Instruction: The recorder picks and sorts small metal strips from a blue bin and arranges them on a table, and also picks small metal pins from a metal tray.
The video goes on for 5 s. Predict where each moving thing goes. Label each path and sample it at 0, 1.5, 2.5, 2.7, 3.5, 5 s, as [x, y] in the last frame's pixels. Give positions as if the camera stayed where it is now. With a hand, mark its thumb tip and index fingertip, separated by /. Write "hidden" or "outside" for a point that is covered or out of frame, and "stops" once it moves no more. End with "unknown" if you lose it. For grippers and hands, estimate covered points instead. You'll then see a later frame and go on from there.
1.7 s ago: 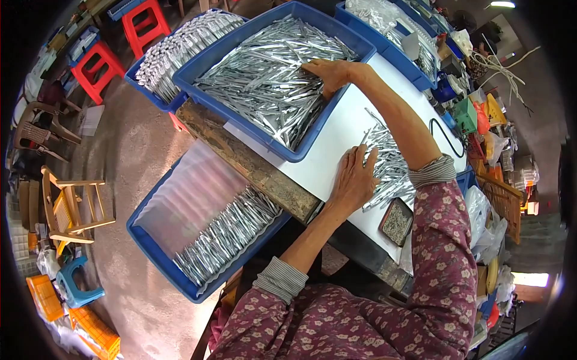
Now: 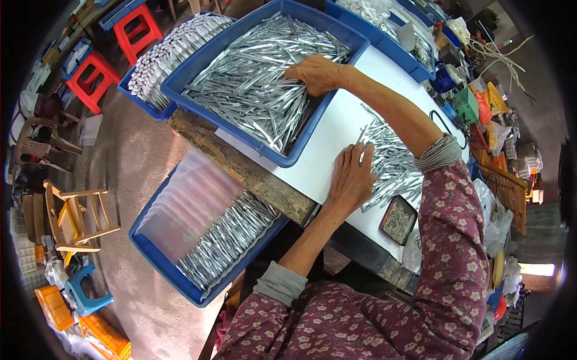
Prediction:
handful of metal strips: [290, 79] [366, 84] [393, 136] [384, 125] [384, 134] hidden
left hand: [373, 176]/[371, 147] [358, 159]/[358, 135] [380, 185]/[375, 144] [374, 185]/[374, 144] [374, 189]/[380, 148] [342, 155]/[349, 142]
right hand: [310, 84]/[296, 78] [378, 96]/[378, 82] [418, 152]/[405, 142] [404, 128]/[395, 118] [369, 133]/[372, 129] [354, 304]/[354, 298]

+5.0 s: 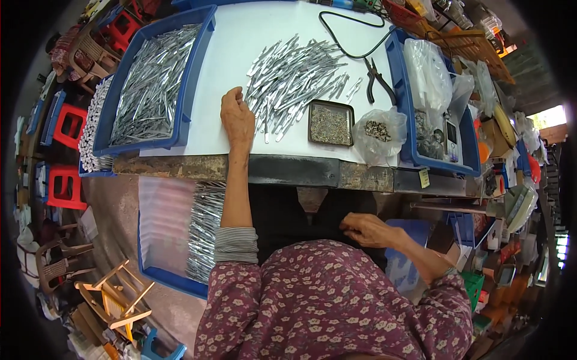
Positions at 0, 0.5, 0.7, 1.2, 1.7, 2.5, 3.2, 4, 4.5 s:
left hand: [240, 105]/[238, 91] [236, 105]/[236, 92] [237, 106]/[238, 94] [238, 113]/[238, 96] [240, 126]/[238, 103] [221, 121]/[219, 102] [239, 116]/[236, 98] [243, 118]/[241, 101] [245, 113]/[246, 98]
right hand: [349, 233]/[345, 226] [375, 231]/[371, 231] [366, 240]/[363, 239] [355, 254]/[353, 252] [361, 272]/[359, 266] [350, 247]/[352, 246] [367, 83]/[376, 73] [367, 96]/[379, 79] [379, 80]/[381, 86]

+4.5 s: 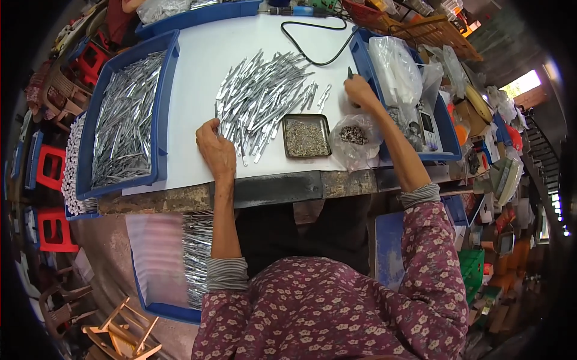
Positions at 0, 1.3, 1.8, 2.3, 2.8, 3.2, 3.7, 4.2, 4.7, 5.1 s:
black-handled pliers: [353, 83] [376, 196] [375, 187] [373, 172] [365, 152] [365, 157] stops
clear plastic bag of small metal parts: [354, 140] [354, 140] [353, 134] [351, 127] [346, 117] stops
left hand: [219, 139]/[217, 123] [346, 166]/[357, 153] [343, 117]/[343, 114] [338, 105]/[338, 104] [336, 103]/[336, 90] [272, 131]/[276, 117] [220, 151]/[219, 138] [189, 106]/[188, 89] [206, 112]/[209, 112] [216, 118]/[212, 118]
right hand: [347, 82]/[350, 88] [370, 212]/[383, 194] [369, 204]/[382, 188] [367, 186]/[381, 170] [357, 168]/[373, 152] [354, 170]/[371, 156] [304, 232]/[300, 219] [238, 357]/[230, 358] [249, 354]/[241, 357] [249, 343]/[243, 345]

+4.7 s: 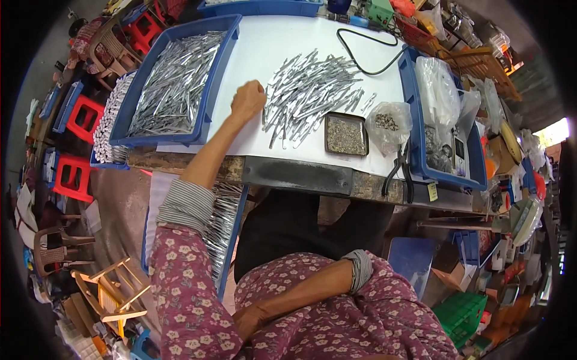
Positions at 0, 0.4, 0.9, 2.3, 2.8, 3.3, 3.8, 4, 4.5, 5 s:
square metal tray of pins: [346, 134] [346, 134] [346, 134] [346, 134] [346, 134] [344, 135] [336, 141] stops
single thin metal strip: hidden hidden hidden [252, 102] [253, 99] [302, 123] [318, 134] stops
left hand: [257, 93]/[260, 94] [266, 101]/[261, 100] [261, 102]/[262, 99] [252, 102]/[256, 99] [253, 101]/[256, 99] [305, 126]/[306, 121] [314, 138]/[315, 130] stops
right hand: [233, 339]/[223, 340] [237, 328]/[229, 329] [236, 327]/[231, 328] [310, 244]/[300, 244] [377, 165]/[369, 160] [367, 151]/[371, 146] [376, 147]/[382, 133] [374, 145]/[379, 126] [379, 160]/[377, 142] [346, 152]/[351, 135]

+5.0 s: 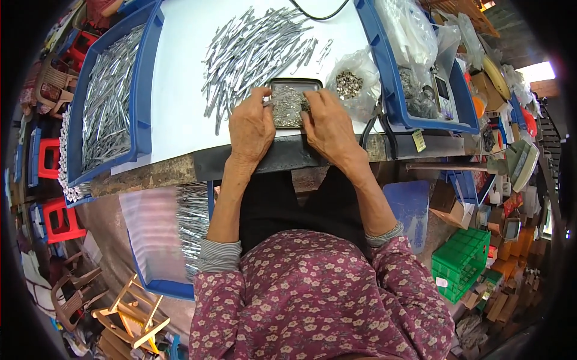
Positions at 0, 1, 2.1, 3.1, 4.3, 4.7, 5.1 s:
single thin metal strip: [270, 103] [272, 97] [287, 94] [287, 94] [302, 112] [293, 107] [294, 106]
tiny metal pin: hidden [297, 100] [297, 99] [299, 107] [305, 91] [297, 105] [296, 111]
left hand: [267, 107]/[268, 95] [271, 99]/[270, 92] [292, 103]/[294, 95] [293, 108]/[294, 94] [299, 120]/[299, 112] [288, 114]/[290, 110] [290, 115]/[292, 112]
right hand: [307, 114]/[308, 94] [301, 103]/[305, 101] [301, 102]/[301, 106] [306, 111]/[305, 111] [308, 93]/[308, 91] [305, 106]/[302, 106] [302, 112]/[300, 113]

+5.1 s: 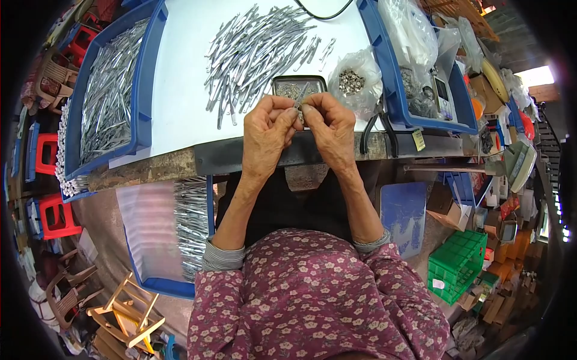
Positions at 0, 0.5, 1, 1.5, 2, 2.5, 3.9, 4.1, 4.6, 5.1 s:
single thin metal strip: [298, 102] [300, 104] [303, 107] [302, 105] [301, 102] [302, 101] [301, 104] [304, 109] [285, 120] [286, 123]
left hand: [294, 110]/[296, 107] [295, 113]/[294, 110] [301, 117]/[298, 115] [296, 114]/[293, 114] [295, 110]/[291, 109] [293, 109]/[290, 108] [290, 111]/[288, 112] [293, 114]/[291, 115] [287, 121]/[289, 123] [291, 125]/[291, 119]
right hand: [306, 108]/[304, 109] [309, 110]/[306, 111] [311, 110]/[306, 113] [307, 108]/[304, 114] [306, 106]/[304, 109] [313, 104]/[308, 108] [304, 109]/[300, 113] [304, 111]/[302, 118] [353, 85]/[353, 79] [349, 84]/[351, 82]

